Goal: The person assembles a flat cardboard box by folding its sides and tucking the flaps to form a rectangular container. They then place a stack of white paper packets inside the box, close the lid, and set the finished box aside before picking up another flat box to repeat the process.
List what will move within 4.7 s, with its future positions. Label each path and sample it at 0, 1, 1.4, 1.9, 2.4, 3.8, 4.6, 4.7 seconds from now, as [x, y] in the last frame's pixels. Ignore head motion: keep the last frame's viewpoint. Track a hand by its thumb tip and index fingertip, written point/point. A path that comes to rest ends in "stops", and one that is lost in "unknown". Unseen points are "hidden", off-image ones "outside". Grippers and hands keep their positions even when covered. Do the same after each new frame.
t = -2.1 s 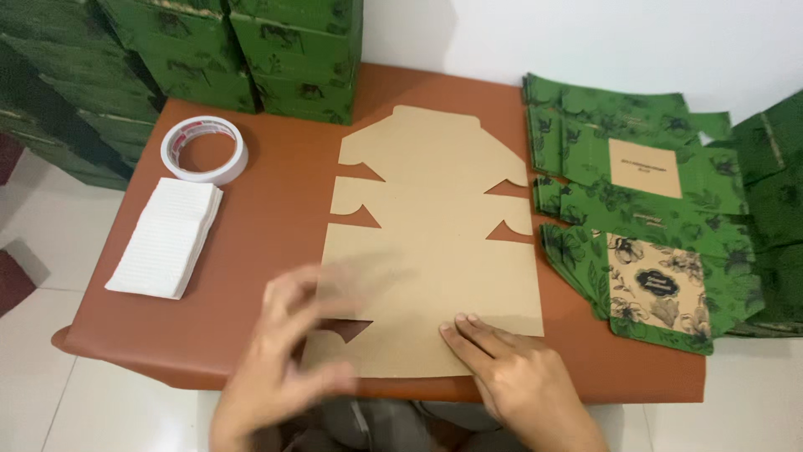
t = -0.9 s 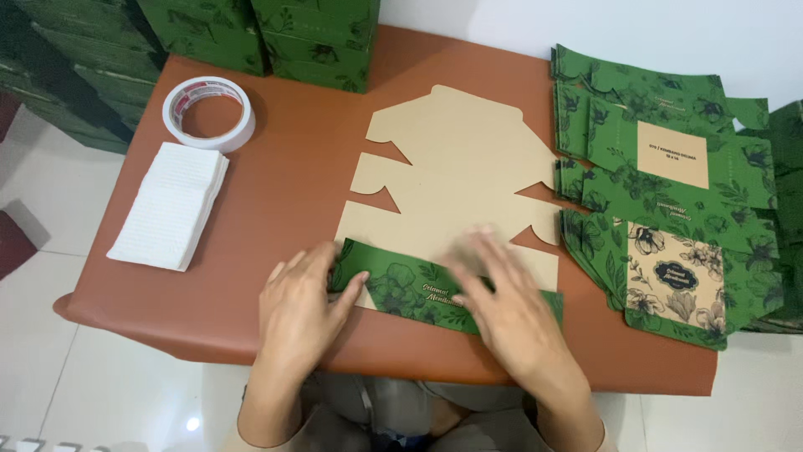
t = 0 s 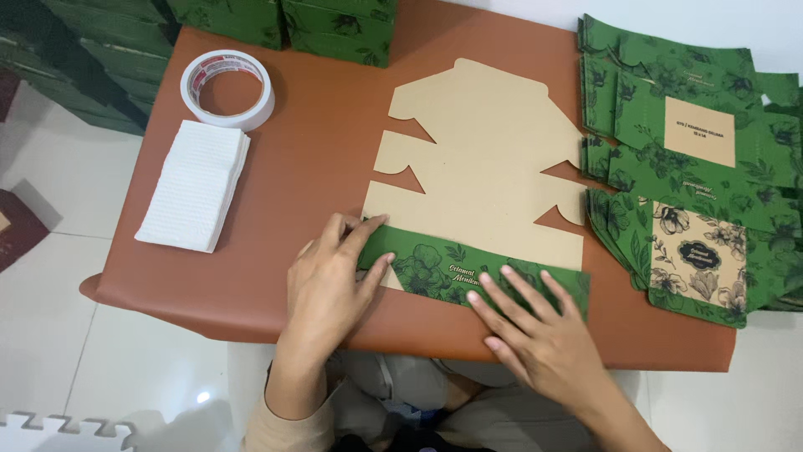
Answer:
green floral cardboard box blank with brown inside: [477, 198] [486, 208] [493, 221] [484, 269] [484, 277] [488, 244] [490, 220] [488, 223]
left hand: [385, 255]/[381, 218] [372, 248]/[384, 220] [370, 251]/[367, 219] [316, 345]/[325, 344] [406, 327]/[399, 334] [385, 277]/[385, 275] [390, 252]/[372, 208] [393, 250]/[388, 223]
right hand: [487, 339]/[471, 295] [553, 356]/[550, 305] [539, 338]/[633, 285] [531, 407]/[565, 373] [552, 372]/[571, 335] [592, 298]/[554, 290] [505, 280]/[465, 249] [458, 316]/[438, 255]

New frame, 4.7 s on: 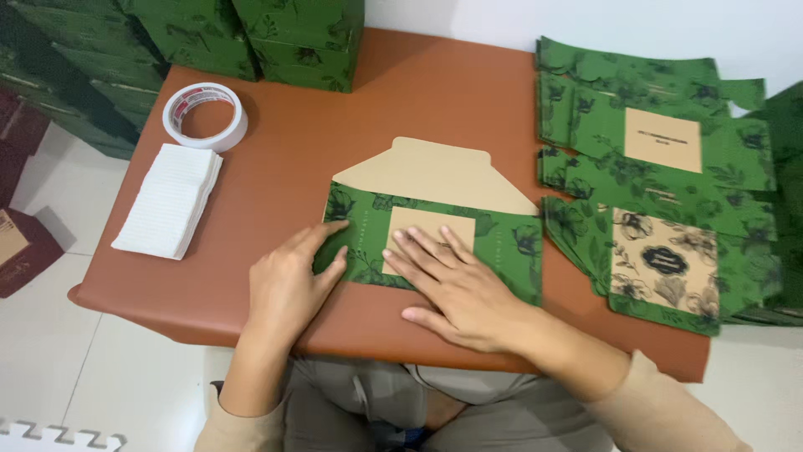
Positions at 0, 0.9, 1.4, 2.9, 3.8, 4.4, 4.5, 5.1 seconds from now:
green floral cardboard box blank with brown inside: [434, 226] [432, 245] [423, 231] [429, 242] [351, 291] [369, 280] [373, 264] [413, 275]
left hand: [346, 254]/[342, 229] [358, 240]/[371, 212] [347, 215]/[368, 205] [400, 281]/[391, 223] [387, 390]/[315, 260] [242, 325]/[270, 263] [238, 286]/[266, 233] [367, 203]/[378, 178]
right hand: [403, 315]/[387, 258] [483, 372]/[466, 308] [450, 361]/[429, 295] [503, 342]/[512, 284] [415, 424]/[389, 357] [470, 384]/[454, 300] [489, 375]/[476, 302] [422, 418]/[423, 413]

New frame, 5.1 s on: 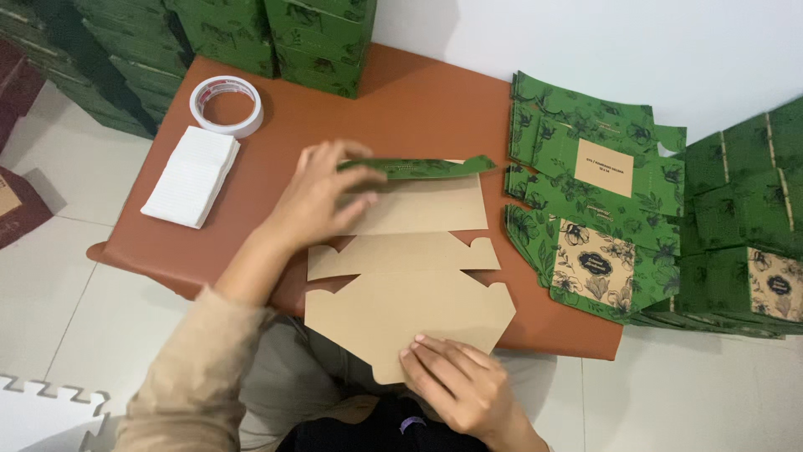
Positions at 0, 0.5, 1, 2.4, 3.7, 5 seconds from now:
green floral cardboard box blank with brown inside: [404, 257] [399, 260] [409, 234] [414, 238] [407, 243] [411, 230]
left hand: [370, 198]/[380, 179] [354, 387]/[382, 298] [355, 258]/[348, 255] [351, 234]/[359, 215] [345, 237]/[353, 217] [375, 332]/[374, 325]
right hand: [405, 359]/[406, 356] [485, 348]/[463, 329] [463, 256]/[480, 237] [361, 317]/[369, 274] [448, 310]/[449, 278] [427, 333]/[427, 327]

